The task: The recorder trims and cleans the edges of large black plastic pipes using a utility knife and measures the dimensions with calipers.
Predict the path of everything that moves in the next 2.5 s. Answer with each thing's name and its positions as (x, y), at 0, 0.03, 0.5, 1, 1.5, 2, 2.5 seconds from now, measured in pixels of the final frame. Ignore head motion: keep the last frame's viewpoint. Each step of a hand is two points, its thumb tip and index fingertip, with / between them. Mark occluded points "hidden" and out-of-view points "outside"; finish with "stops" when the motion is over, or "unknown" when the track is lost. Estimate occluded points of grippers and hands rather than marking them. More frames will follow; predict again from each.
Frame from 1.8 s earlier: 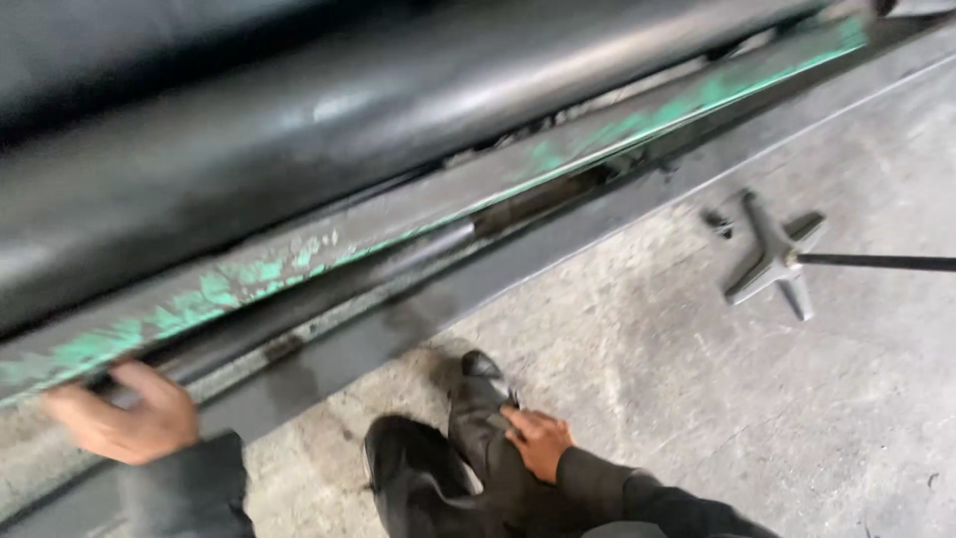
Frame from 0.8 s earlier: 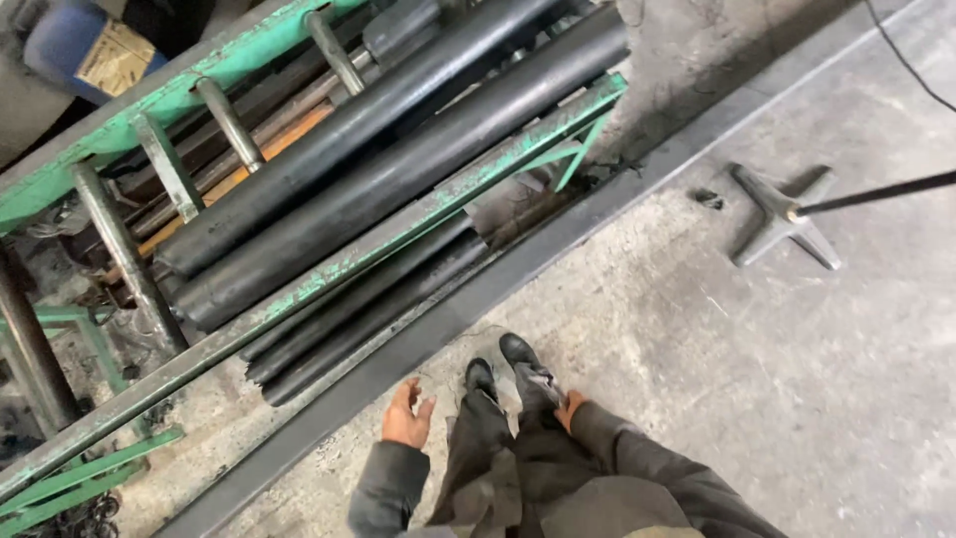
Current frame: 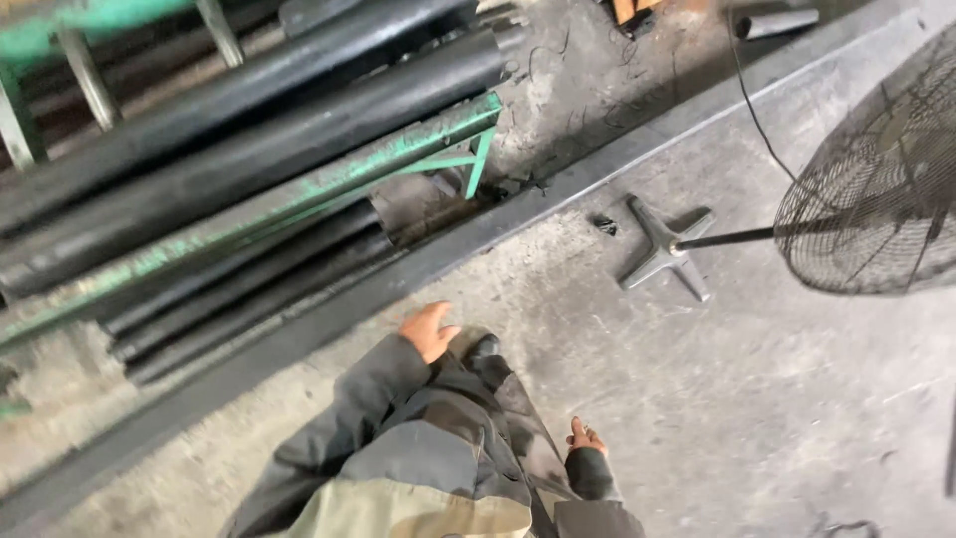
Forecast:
utility knife: (583, 432) (594, 436) (628, 347) (665, 251) (708, 138) hidden hidden
left hand: (455, 329)/(447, 305) (471, 331)/(464, 307) (543, 278)/(540, 258) (561, 128)/(554, 116) (655, 108)/(642, 100) (630, 18)/(616, 27) outside
right hand: (572, 420)/(575, 430) (581, 422)/(582, 434) (648, 379)/(650, 378) (663, 236)/(661, 248) (695, 130)/(696, 143) (673, 76)/(676, 86) (680, 7)/(678, 3)

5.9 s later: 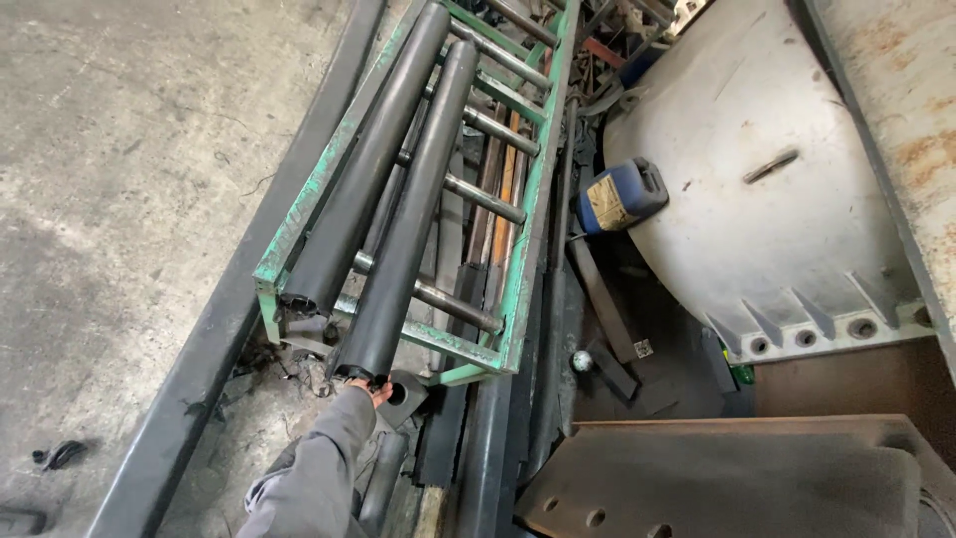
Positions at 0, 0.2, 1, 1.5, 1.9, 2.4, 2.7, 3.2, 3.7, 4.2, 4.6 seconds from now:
large black pipe: (420, 194) (426, 202) (391, 309) (387, 324) (387, 336) (385, 361) (385, 359) (386, 342) stops
utility knife: hidden hidden hidden (388, 485) (397, 459) (407, 429) (432, 401) (432, 396) (426, 409) (418, 394) (422, 387)
left hand: (386, 362)/(383, 370) (382, 390)/(378, 395) (405, 415)/(391, 380) (374, 358)/(375, 338) (375, 375)/(382, 358) (373, 414)/(378, 391) (367, 407)/(380, 395) (369, 394)/(378, 390) (363, 390)/(371, 386) (367, 381)/(373, 380) (386, 403)/(387, 401)

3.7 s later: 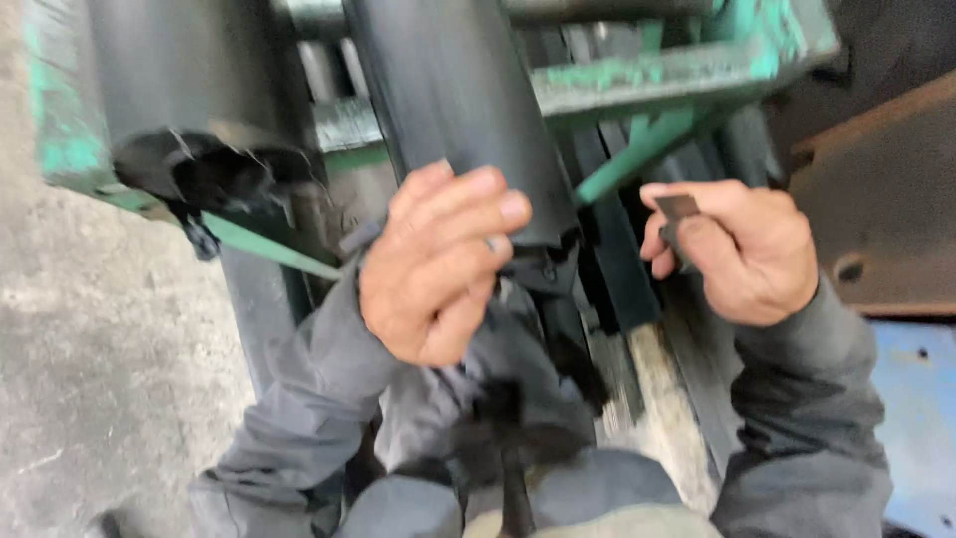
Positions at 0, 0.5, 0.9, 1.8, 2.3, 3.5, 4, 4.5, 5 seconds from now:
large black pipe: (456, 105) (459, 92) (463, 117) (467, 106) (472, 116) (472, 118) (476, 136) (485, 138) (497, 137)
utility knife: (678, 224) (639, 195) (635, 173) (603, 198) (607, 201) (599, 210) (591, 218) (597, 209) hidden
black plastic trim strip: hidden hidden hidden hidden hidden hidden hidden (563, 253) (603, 221)
left hand: (482, 273)/(499, 250) (476, 246)/(492, 230) (554, 270)/(564, 263) (525, 250)/(546, 234) (530, 256)/(566, 235) (524, 265)/(561, 219) (533, 264)/(558, 230) (545, 296)/(553, 298) (589, 278)/(546, 269)
right hand: (687, 219)/(657, 198) (652, 202)/(637, 179) (653, 178)/(639, 155) (623, 204)/(622, 174) (628, 205)/(638, 173) (622, 209)/(634, 179) (612, 225)/(617, 196) (613, 219)/(611, 193) (615, 212)/(616, 201)

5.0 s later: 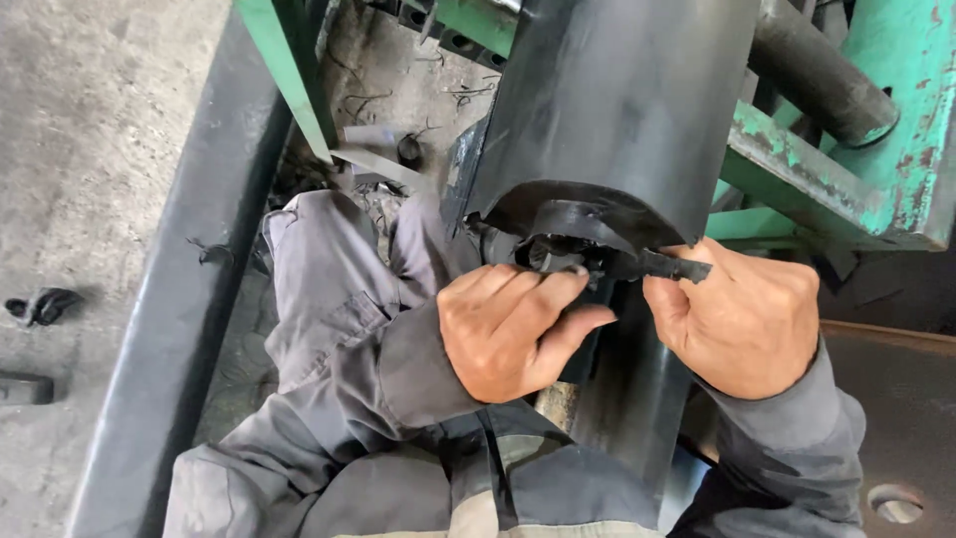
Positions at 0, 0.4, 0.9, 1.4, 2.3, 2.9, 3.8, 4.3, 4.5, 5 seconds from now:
large black pipe: (612, 112) (610, 110) (593, 111) (577, 112) (594, 115) (611, 106) (607, 50) (626, 81) stops
utility knife: hidden hidden hidden (607, 257) hidden hidden (530, 240) (533, 234) (533, 232) (496, 238)
black plastic trim strip: (657, 266) (651, 273) (622, 274) (620, 284) (596, 300) (585, 291) (525, 242) (531, 312) (534, 344) hidden
left hand: (603, 312)/(575, 276) (606, 279)/(603, 261) (601, 316)/(587, 292) (597, 278)/(594, 291) (581, 302)/(580, 302) (582, 315)/(567, 316) (535, 321)/(524, 320) (552, 372)/(537, 365) (536, 372)/(512, 345) (442, 284)/(419, 266)
right hand: (659, 266)/(671, 256) (640, 267)/(651, 257) (615, 259)/(623, 248) (604, 266)/(608, 256) (578, 255)/(581, 259) (554, 259)/(558, 245) (543, 320)/(510, 300) (474, 215)/(476, 189) (489, 205)/(480, 200) (475, 242)/(461, 234)

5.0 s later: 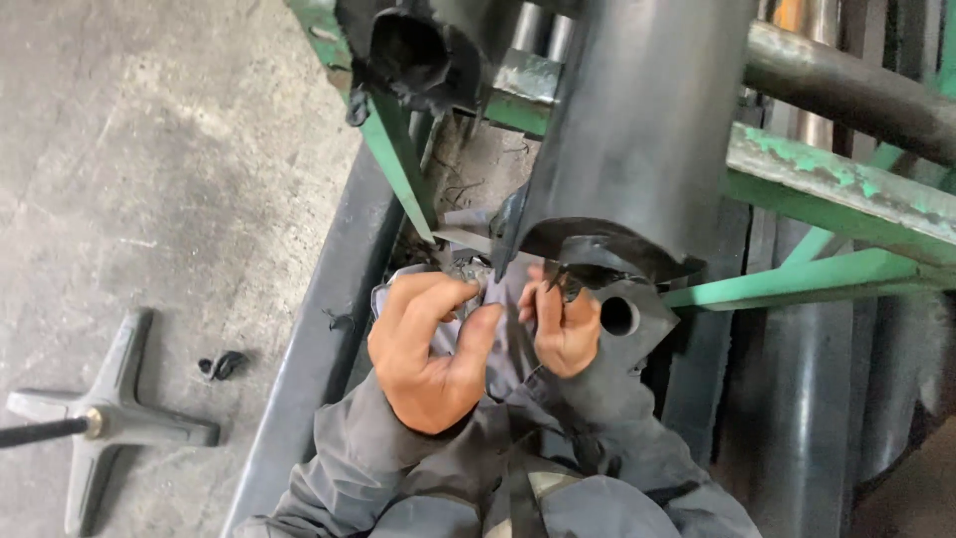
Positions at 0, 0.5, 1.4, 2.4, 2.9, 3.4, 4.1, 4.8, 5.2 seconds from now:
large black pipe: (635, 127) (645, 114) (638, 102) (638, 98) (641, 100) (645, 103) (655, 91) (657, 90) (664, 91)
utility knife: (565, 284) (587, 283) (652, 279) (654, 280) (641, 284) (658, 309) (658, 287) (656, 282) (670, 275)
left hand: (494, 306)/(471, 288) (624, 294)/(614, 289) (641, 270)/(633, 279) (636, 270)/(630, 283) (633, 269)/(626, 282) (640, 281)/(635, 284) (588, 285)/(640, 267) (591, 283)/(641, 274) (587, 253)/(609, 243)
right hand: (544, 288)/(531, 282) (519, 394)/(511, 392) (645, 313)/(702, 283) (653, 306)/(695, 282) (643, 305)/(684, 284) (643, 323)/(691, 300) (643, 305)/(696, 281) (646, 296)/(680, 263) (658, 293)/(692, 264)

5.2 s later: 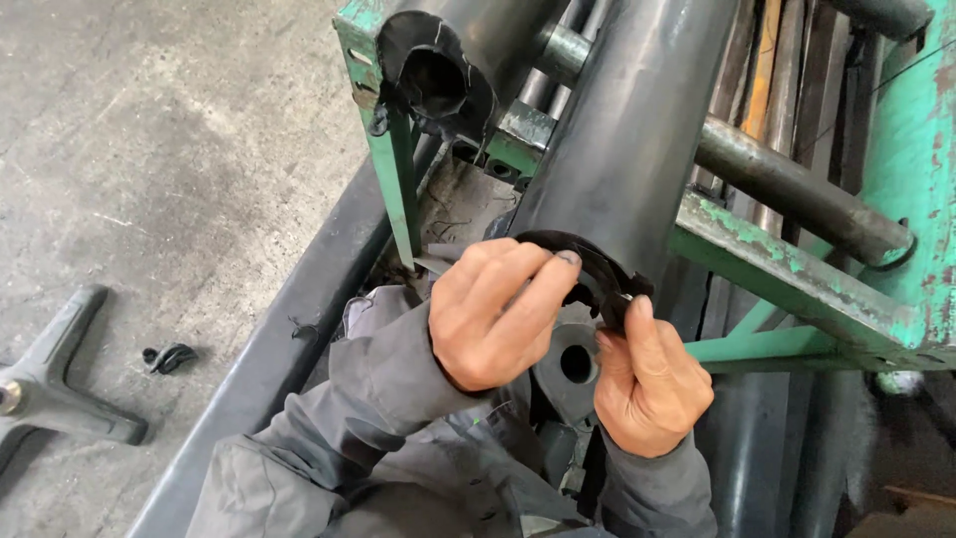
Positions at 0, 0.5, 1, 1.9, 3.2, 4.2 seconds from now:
large black pipe: (627, 149) (618, 142) (623, 158) (623, 161) (611, 173) (602, 176)
utility knife: (618, 305) (623, 304) (642, 295) (651, 300) (629, 339) (615, 336)
left hand: (548, 268)/(566, 254) (552, 263)/(555, 252) (542, 261)/(536, 249) (524, 270)/(522, 260) (577, 295)/(586, 282) (543, 304)/(573, 297)
right hand: (607, 322)/(636, 293) (616, 316)/(641, 284) (624, 320)/(613, 262) (646, 329)/(605, 258) (615, 344)/(649, 329) (597, 341)/(636, 326)

